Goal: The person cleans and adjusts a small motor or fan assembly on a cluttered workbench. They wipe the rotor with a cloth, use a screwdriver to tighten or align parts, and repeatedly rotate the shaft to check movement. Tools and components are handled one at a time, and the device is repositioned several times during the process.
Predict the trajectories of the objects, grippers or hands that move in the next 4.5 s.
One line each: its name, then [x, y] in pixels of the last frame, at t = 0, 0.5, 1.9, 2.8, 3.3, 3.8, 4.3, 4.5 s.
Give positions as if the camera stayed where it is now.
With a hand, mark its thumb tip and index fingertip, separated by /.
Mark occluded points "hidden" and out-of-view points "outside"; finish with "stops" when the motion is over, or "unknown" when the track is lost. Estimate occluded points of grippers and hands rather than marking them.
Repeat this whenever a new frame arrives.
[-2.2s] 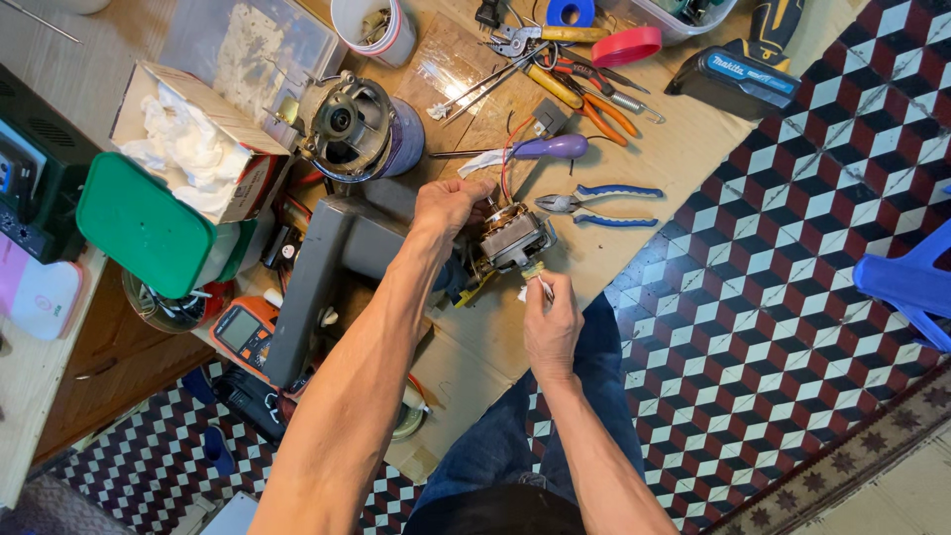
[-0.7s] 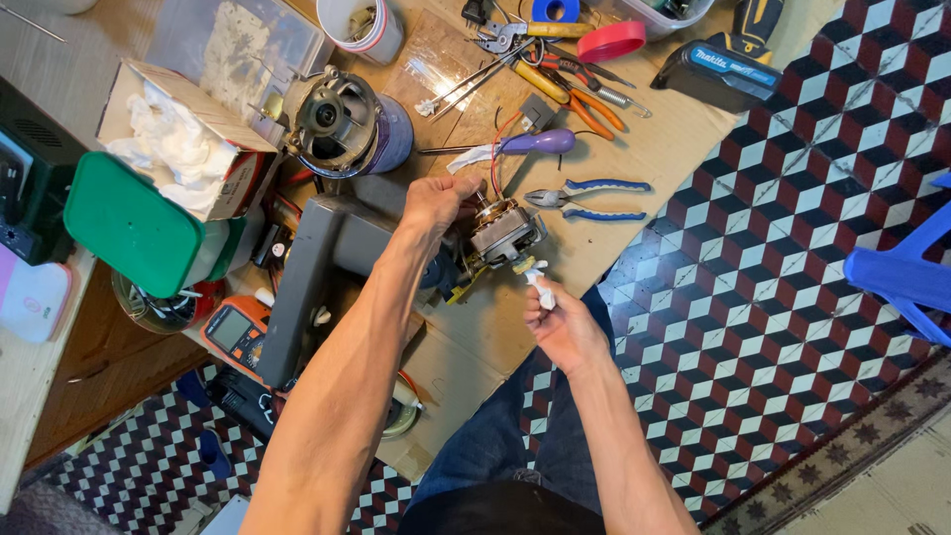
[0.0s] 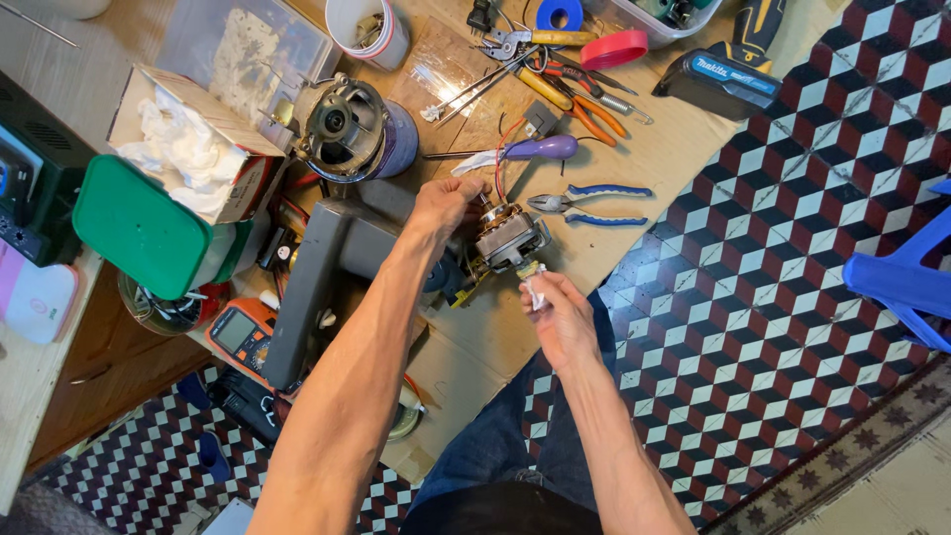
small electric fan motor: [508, 238] [503, 238] [495, 243] [506, 216] [515, 203] [534, 199] [504, 212] [503, 214]
crumpled white tissue: [535, 294] [528, 295] [580, 287] [551, 303] [599, 262] [601, 227] [556, 235] [553, 232]
left hand: [480, 183]/[484, 196] [482, 179]/[478, 194] [459, 230]/[464, 219] [535, 300]/[535, 283] [549, 247]/[561, 233] [562, 226]/[568, 224] [492, 245]/[530, 221] [489, 241]/[525, 218]
right hand: [540, 283]/[539, 281] [534, 286]/[536, 284] [600, 281]/[589, 270] [507, 173]/[519, 177] [511, 199]/[525, 171] [528, 204]/[517, 146] [465, 160]/[487, 157] [461, 176]/[488, 162]

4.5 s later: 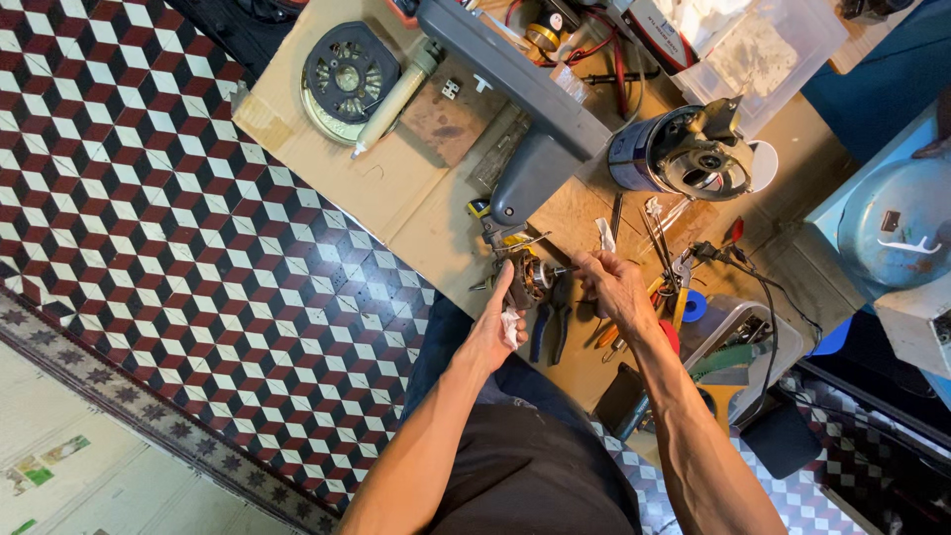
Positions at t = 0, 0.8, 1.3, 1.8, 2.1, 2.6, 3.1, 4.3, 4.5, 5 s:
small electric fan motor: [526, 279] [520, 270] [515, 266] [513, 264] [513, 265] [517, 265] [518, 266] [526, 269] stops
left hand: [505, 266]/[518, 297] [529, 282]/[526, 288] [517, 277]/[510, 295] [515, 276]/[512, 291] [516, 277]/[513, 290] [516, 276]/[515, 290] [517, 276]/[518, 288] [494, 265]/[500, 297] [496, 266]/[501, 295] [504, 267]/[511, 286]
right hand: [577, 254]/[575, 272] [536, 278]/[544, 253] [537, 276]/[550, 255] [540, 279]/[552, 251] [540, 284]/[542, 253] [542, 276]/[554, 257] [541, 272]/[561, 261] [554, 275]/[566, 267] [555, 276]/[569, 263] [559, 270]/[578, 260]

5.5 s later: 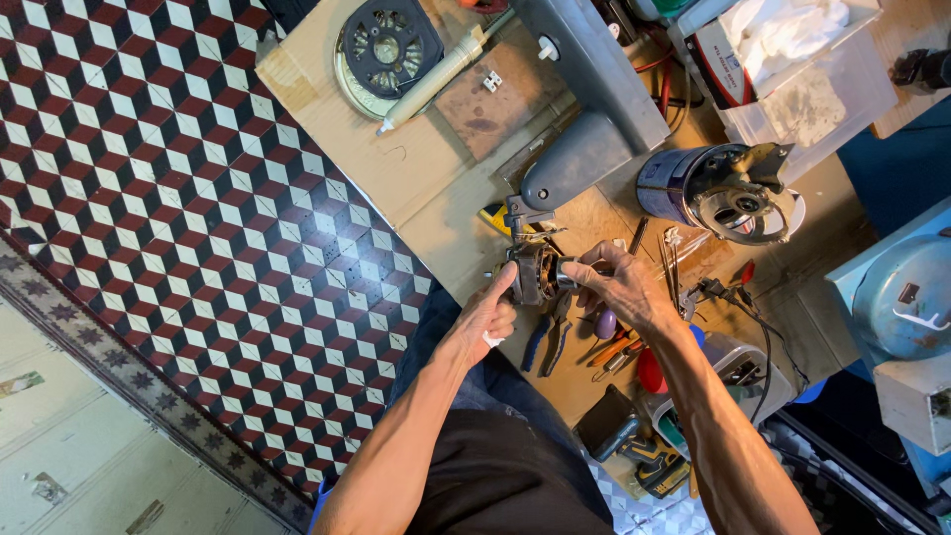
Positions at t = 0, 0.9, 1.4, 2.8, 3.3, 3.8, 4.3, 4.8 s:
small electric fan motor: [533, 273] [540, 273] [560, 270] [569, 260] [621, 252] [667, 249] [662, 237] [661, 241]
gray plastic fan stand: [590, 92] [590, 92] [590, 92] [591, 69] [657, 95] [655, 113] [633, 77] [631, 60]
crumpled white tissue: [492, 339] [494, 336] [510, 337] [452, 310] [458, 271] [477, 261] [474, 243] [469, 243]
left hand: [511, 268]/[509, 288] [511, 267]/[517, 290] [530, 265]/[537, 292] [484, 293]/[486, 278] [509, 272]/[504, 251] [539, 273]/[534, 243] [535, 256]/[540, 229] [529, 253]/[535, 223]
right hand: [569, 269]/[583, 275] [607, 269]/[601, 269] [616, 263]/[607, 265] [603, 251]/[602, 255] [688, 229]/[670, 250] [749, 228]/[690, 267] [751, 208]/[689, 255] [748, 210]/[685, 251]

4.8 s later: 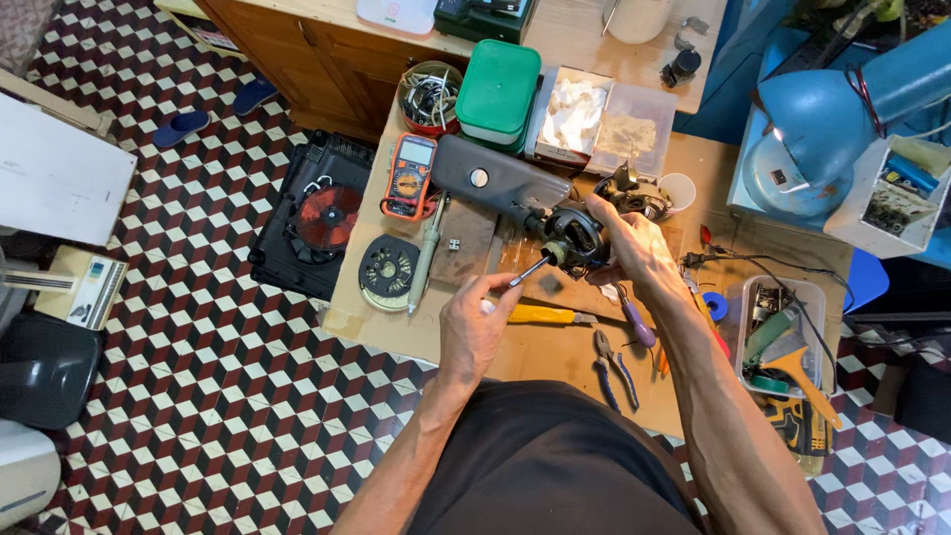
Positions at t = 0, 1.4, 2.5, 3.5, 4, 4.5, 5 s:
small electric fan motor: [575, 239] [573, 263] [582, 269] [570, 281] stops
crumpled white tissue: [487, 306] hidden hidden hidden hidden hidden [521, 321]
left hand: [517, 289]/[510, 275] [544, 279]/[552, 304] [557, 293]/[552, 299] [550, 338]/[527, 331] [553, 338]/[544, 344] [550, 335]/[541, 337] [554, 332]/[540, 330]
right hand: [596, 198]/[605, 235] [599, 233]/[599, 258] [606, 242]/[603, 262] [584, 264]/[609, 268] [579, 280]/[620, 267] [574, 276]/[618, 266] [575, 271]/[615, 267]

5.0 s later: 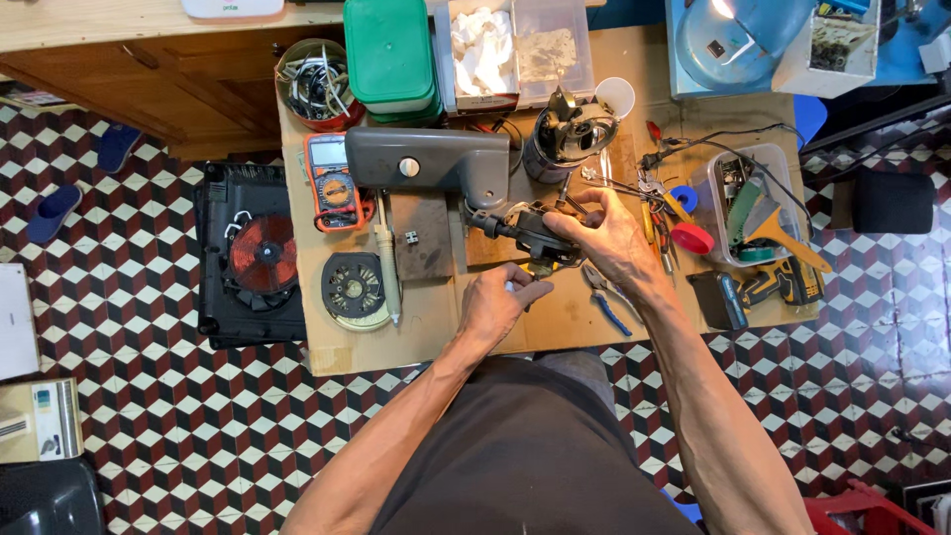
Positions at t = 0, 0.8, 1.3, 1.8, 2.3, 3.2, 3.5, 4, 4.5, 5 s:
small electric fan motor: [547, 236] [551, 243] [556, 256] [556, 260] [559, 258] [561, 211] [571, 180] [555, 122] [571, 140] [562, 211]
gray plastic fan stand: [438, 165] [438, 165] [438, 165] [438, 165] [438, 165] [439, 149] [443, 149] [403, 156] [441, 145] [439, 157]
crumpled white tissue: [510, 287] [512, 289] [503, 292] [494, 294] [482, 281] [474, 241] [482, 202] hidden hidden hidden
left hand: [547, 287]/[531, 288] [547, 293]/[534, 293] [501, 284]/[503, 296] [491, 282]/[493, 268] [474, 274]/[480, 281] [459, 234]/[474, 216] [476, 187]/[498, 195] [554, 161]/[525, 99] [474, 135]/[496, 173] [559, 267]/[562, 277]
right hand: [551, 220]/[583, 197] [547, 257]/[581, 206] [546, 292]/[578, 221] [550, 294]/[576, 223] [555, 288]/[582, 217] [563, 233]/[591, 160] [567, 193]/[590, 121] [558, 126]/[579, 72] [569, 113]/[596, 88] [574, 193]/[605, 176]

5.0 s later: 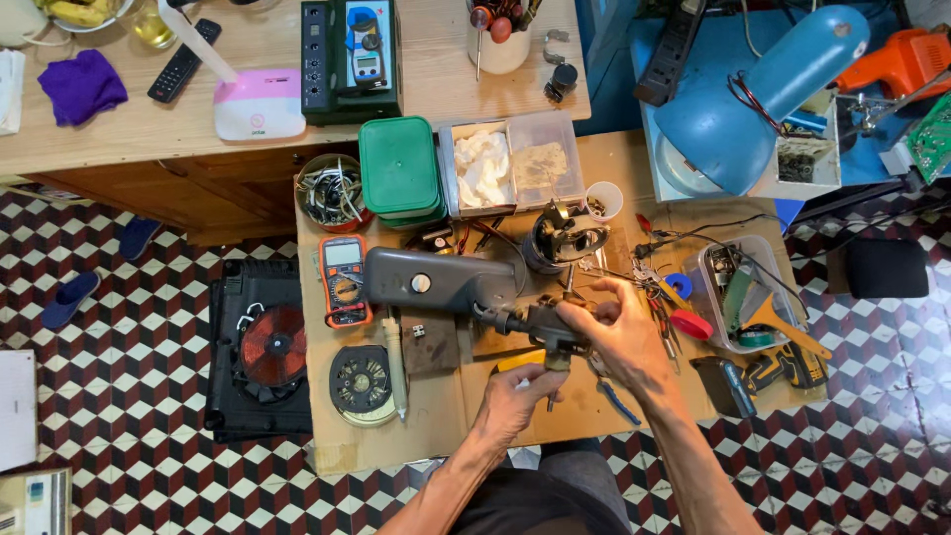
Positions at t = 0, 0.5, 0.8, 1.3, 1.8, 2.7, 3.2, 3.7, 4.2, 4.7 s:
small electric fan motor: [557, 322] [546, 326] [538, 331] [542, 358] [574, 374] [530, 363] stops
gray plastic fan stand: [443, 284] [443, 290] [417, 297] [400, 345] [421, 359] [410, 318] [402, 315] stops
crumpled white tissue: hidden [524, 394] [523, 404] hidden hidden hidden [484, 428] [499, 310] hidden hidden
round metal motor end cover: [569, 236] [569, 236] [569, 236] [569, 236] [569, 236] [536, 266] [543, 248] [588, 319] [581, 330] [581, 330]
dark gray sandpaper piece: hidden hidden hidden hidden hidden hidden hidden [530, 262] [530, 258] [617, 327]
left hand: [557, 378]/[561, 382] [557, 381]/[560, 376] [547, 387]/[549, 382] [505, 418]/[524, 416] [491, 361]/[493, 366] [466, 345]/[451, 350] [492, 403]/[474, 400] [516, 293]/[500, 283] [515, 262]/[510, 260] [593, 351]/[606, 336]
right hand: [567, 313]/[596, 289] [550, 339]/[574, 288] [552, 339]/[565, 295] [549, 340]/[554, 324] [579, 357]/[576, 338] [549, 278]/[592, 238] [551, 259]/[570, 237] [587, 338]/[614, 292] [633, 352]/[658, 313] [629, 311]/[600, 301]

